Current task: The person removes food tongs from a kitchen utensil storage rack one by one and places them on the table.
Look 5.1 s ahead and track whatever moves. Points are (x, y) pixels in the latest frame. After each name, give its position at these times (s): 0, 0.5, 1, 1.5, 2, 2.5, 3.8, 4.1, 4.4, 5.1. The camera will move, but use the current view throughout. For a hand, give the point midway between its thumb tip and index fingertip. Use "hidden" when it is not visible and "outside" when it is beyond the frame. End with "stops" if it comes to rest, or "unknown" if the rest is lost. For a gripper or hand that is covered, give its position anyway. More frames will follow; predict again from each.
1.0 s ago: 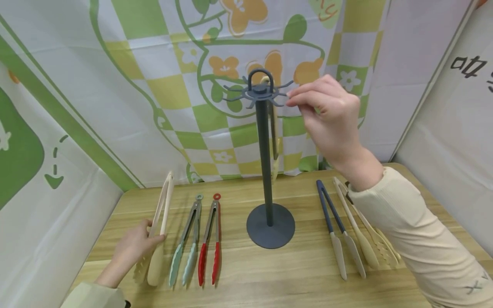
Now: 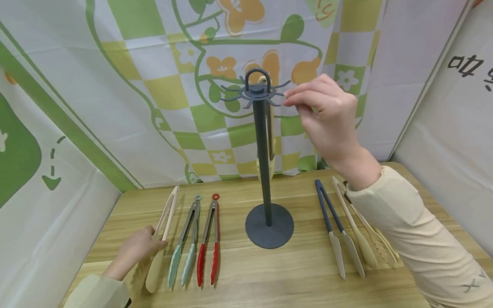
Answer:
beige plastic tongs: (163, 236) (164, 237) (167, 238) (169, 238) (169, 238) (169, 239) (168, 239) (171, 206) stops
left hand: (157, 239) (157, 242) (159, 244) (162, 245) (163, 245) (163, 245) (163, 245) (163, 233) (173, 216) (196, 199)
right hand: (283, 98) (283, 98) (283, 98) (285, 97) (286, 97) (291, 94) (273, 100) (270, 101) (274, 101) (277, 102)

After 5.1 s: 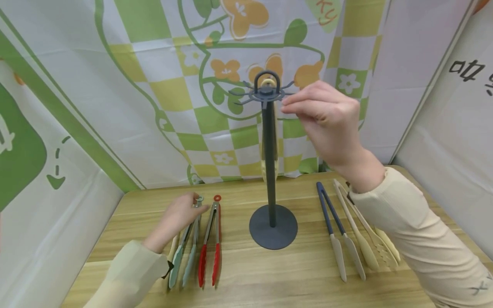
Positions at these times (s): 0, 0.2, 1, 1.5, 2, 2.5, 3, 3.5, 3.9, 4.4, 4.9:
yellow and steel tongs: (276, 141) (276, 141) (276, 141) (276, 141) (276, 141) (276, 141) (276, 141) (276, 141) (255, 140) (255, 140) (252, 141)
left hand: (199, 200) (201, 199) (215, 188) (222, 178) (229, 170) (236, 163) (243, 157) (251, 155) (258, 159) (258, 160) (252, 164)
right hand: (281, 105) (283, 104) (289, 103) (291, 102) (293, 102) stops

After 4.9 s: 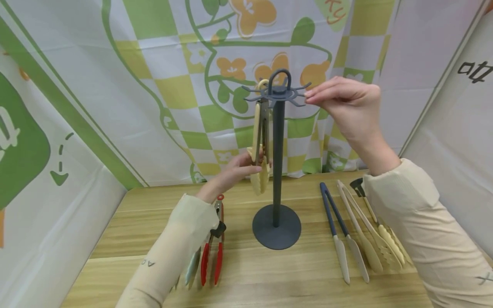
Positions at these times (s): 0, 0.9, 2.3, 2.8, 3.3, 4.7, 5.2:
yellow and steel tongs: (260, 141) (257, 143) (254, 147) (253, 145) (252, 140) (238, 165) (231, 177)
left hand: (256, 164) (252, 168) (248, 169) (248, 167) (247, 164) (232, 184) (224, 193)

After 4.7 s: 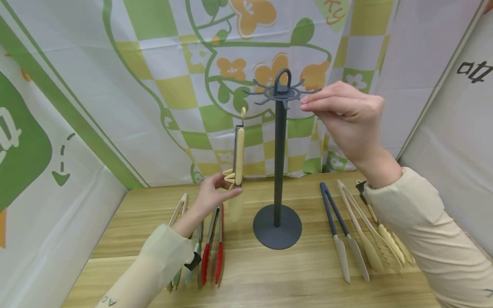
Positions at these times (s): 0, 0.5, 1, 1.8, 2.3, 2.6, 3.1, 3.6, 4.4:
yellow and steel tongs: (238, 165) (231, 177) (220, 184) (199, 189) (189, 191) (184, 192) (168, 195) (159, 199) (148, 209)
left hand: (232, 184) (224, 193) (211, 200) (191, 205) (182, 206) (175, 207) (163, 208) (153, 210) (142, 218)

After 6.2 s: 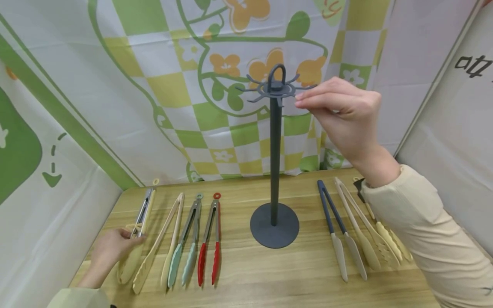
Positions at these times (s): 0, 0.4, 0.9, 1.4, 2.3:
yellow and steel tongs: (139, 228) (140, 231) (139, 236) (142, 239) (145, 239)
left hand: (135, 235) (135, 238) (136, 242) (137, 249) (138, 248)

